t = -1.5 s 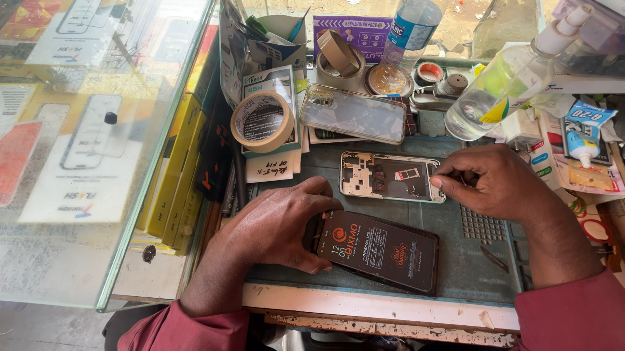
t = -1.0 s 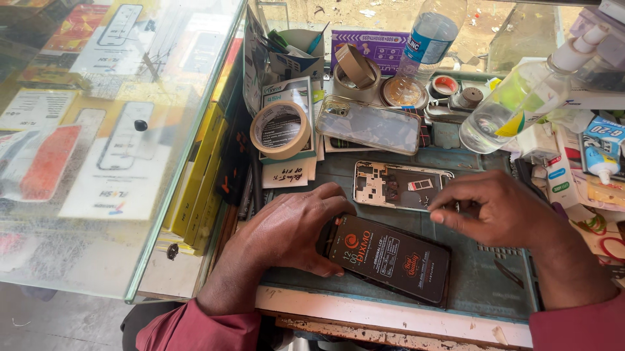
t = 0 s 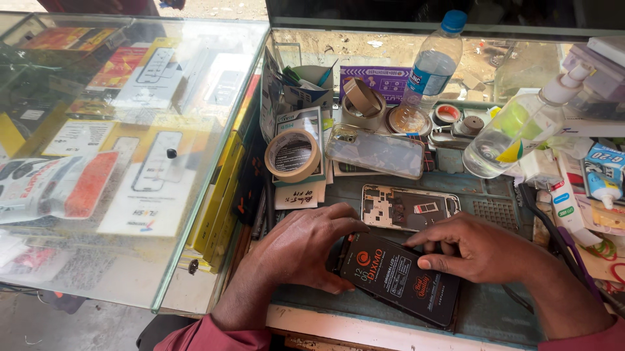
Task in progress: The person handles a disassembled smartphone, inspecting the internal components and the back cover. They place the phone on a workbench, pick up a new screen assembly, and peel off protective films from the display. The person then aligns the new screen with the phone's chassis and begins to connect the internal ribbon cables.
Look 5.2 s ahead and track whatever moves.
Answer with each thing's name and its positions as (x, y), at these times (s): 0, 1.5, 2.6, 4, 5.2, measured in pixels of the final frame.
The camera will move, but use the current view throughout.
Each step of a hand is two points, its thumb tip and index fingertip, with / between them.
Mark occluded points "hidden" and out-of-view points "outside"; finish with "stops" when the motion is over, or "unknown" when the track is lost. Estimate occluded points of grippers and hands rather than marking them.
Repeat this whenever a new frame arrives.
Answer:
black DIXMO replacement screen with phone body: (398, 276) (398, 285) (392, 281) (388, 280) (383, 283)
left hand: (341, 292)/(364, 230) (352, 286)/(366, 226) (342, 294)/(362, 229) stops
right hand: (418, 268)/(405, 246) (429, 262)/(411, 249) (417, 276)/(386, 250) (441, 307)/(446, 285) (395, 266)/(372, 238)

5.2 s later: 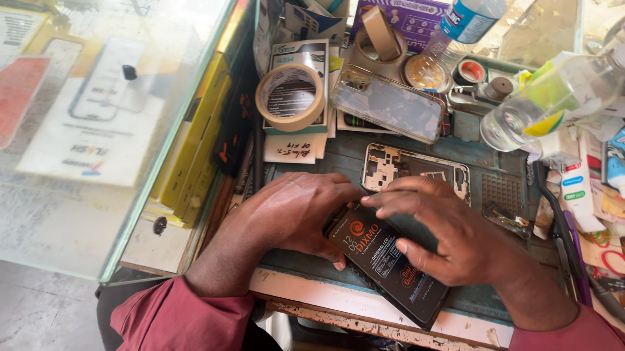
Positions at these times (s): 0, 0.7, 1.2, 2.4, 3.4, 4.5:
black DIXMO replacement screen with phone body: (387, 263) (389, 261) (393, 264) (394, 262) (391, 262) (411, 207)
left hand: (336, 268)/(362, 202) (336, 269)/(365, 203) (339, 269)/(367, 204) (339, 268)/(369, 202) (333, 273)/(360, 204) (393, 208)/(402, 183)
right hand: (402, 245)/(382, 212) (410, 243)/(398, 229) (403, 252)/(390, 233) (443, 258)/(413, 235) (405, 256)/(396, 224) (426, 216)/(421, 171)

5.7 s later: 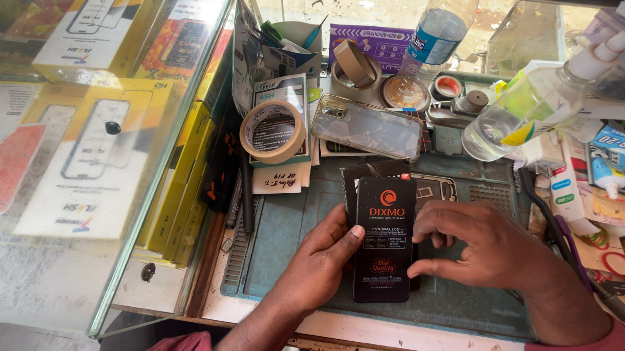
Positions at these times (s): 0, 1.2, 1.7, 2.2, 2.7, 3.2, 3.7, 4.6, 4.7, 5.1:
left hand: (360, 226)/(373, 209) (385, 241)/(337, 180) (413, 269)/(347, 182) (418, 274)/(350, 181) (418, 277)/(353, 180) (420, 276)/(357, 178) (412, 276)/(333, 179) (337, 219)/(412, 221) (335, 219)/(412, 219) (335, 224)/(390, 219)
right hand: (417, 274)/(424, 239) (409, 247)/(392, 194) (419, 238)/(400, 221) (416, 236)/(403, 225) (419, 238)/(405, 227) (419, 238)/(405, 229) (412, 236)/(390, 210) (423, 231)/(406, 199) (419, 228)/(411, 185) (409, 326)/(386, 280)

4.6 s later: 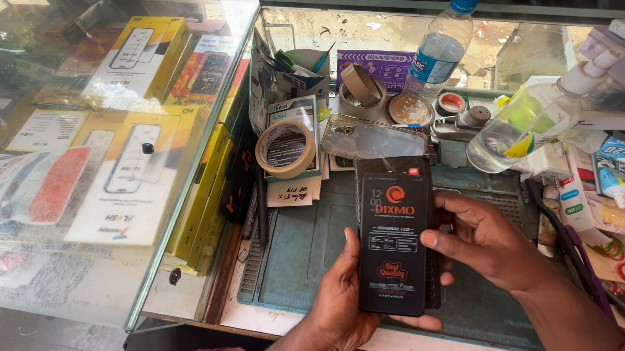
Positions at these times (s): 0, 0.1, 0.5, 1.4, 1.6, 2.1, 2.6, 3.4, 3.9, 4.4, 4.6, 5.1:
black DIXMO replacement screen with phone body: (394, 241) (390, 241) (390, 240) (394, 242) (394, 244) (392, 243) (389, 239) (393, 244) (399, 246) (411, 253) (407, 250) (405, 250)
left hand: (345, 227)/(417, 229) (343, 227)/(416, 227) (344, 232)/(397, 228) (350, 232)/(415, 227) (352, 232)/(416, 227) (348, 232)/(414, 232) (345, 230)/(401, 229) (353, 233)/(417, 231) (356, 236)/(417, 235) (365, 238)/(429, 240) (360, 236)/(424, 235) (360, 237)/(422, 238)
right hand: (428, 239)/(412, 208) (424, 236)/(416, 196) (411, 326)/(389, 281) (441, 250)/(427, 179) (437, 255)/(426, 182) (445, 325)/(406, 267) (417, 298)/(396, 246) (429, 245)/(424, 185) (431, 261)/(421, 214) (451, 212)/(460, 183) (451, 215)/(455, 193) (434, 272)/(422, 219)

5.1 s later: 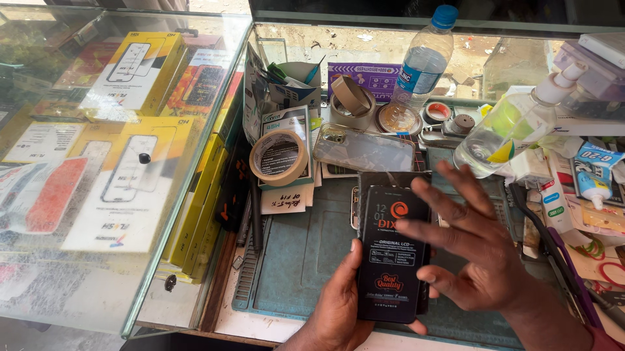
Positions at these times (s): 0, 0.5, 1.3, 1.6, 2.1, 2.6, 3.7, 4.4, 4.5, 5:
black DIXMO replacement screen with phone body: (394, 252) (392, 249) (378, 242) (377, 241) (377, 241) (382, 245) (399, 250) (382, 255) stops
left hand: (350, 240)/(410, 240) (350, 239)/(402, 239) (337, 235)/(386, 231) (336, 236)/(383, 232) (335, 237)/(381, 234) (342, 237)/(401, 232) (385, 253)/(399, 241) (408, 271)/(347, 190) (406, 271)/(349, 191) (414, 274)/(349, 190)
right hand: (419, 271)/(406, 221) (418, 320)/(386, 259) (397, 294)/(383, 255) (407, 317)/(385, 302) (403, 311)/(386, 291) (408, 245)/(404, 215) (427, 236)/(409, 211) (418, 242)/(401, 237) (417, 244)/(401, 241) (410, 252)/(397, 239)

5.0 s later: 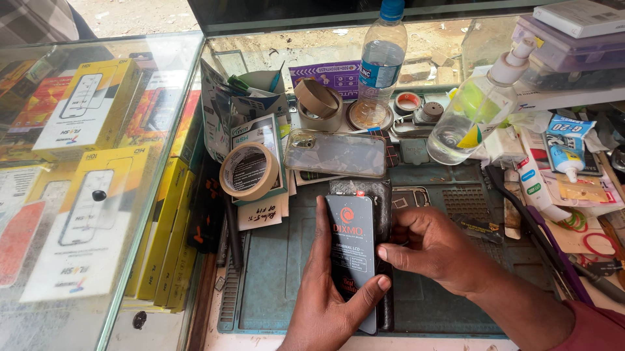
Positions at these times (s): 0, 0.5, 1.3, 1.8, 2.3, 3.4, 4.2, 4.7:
black DIXMO replacement screen with phone body: (355, 261) (355, 262) (347, 253) (352, 247) stops
left hand: (386, 278)/(316, 200) (386, 279)/(317, 199) (383, 275)/(298, 198) (326, 246)/(309, 205) (318, 238)/(329, 221) stops
right hand: (383, 254)/(371, 242) (383, 253)/(368, 241) (381, 253)/(365, 238) (382, 244)/(364, 222) (382, 246)/(367, 219) (382, 252)/(362, 222) (382, 264)/(356, 234) (384, 312)/(364, 302)

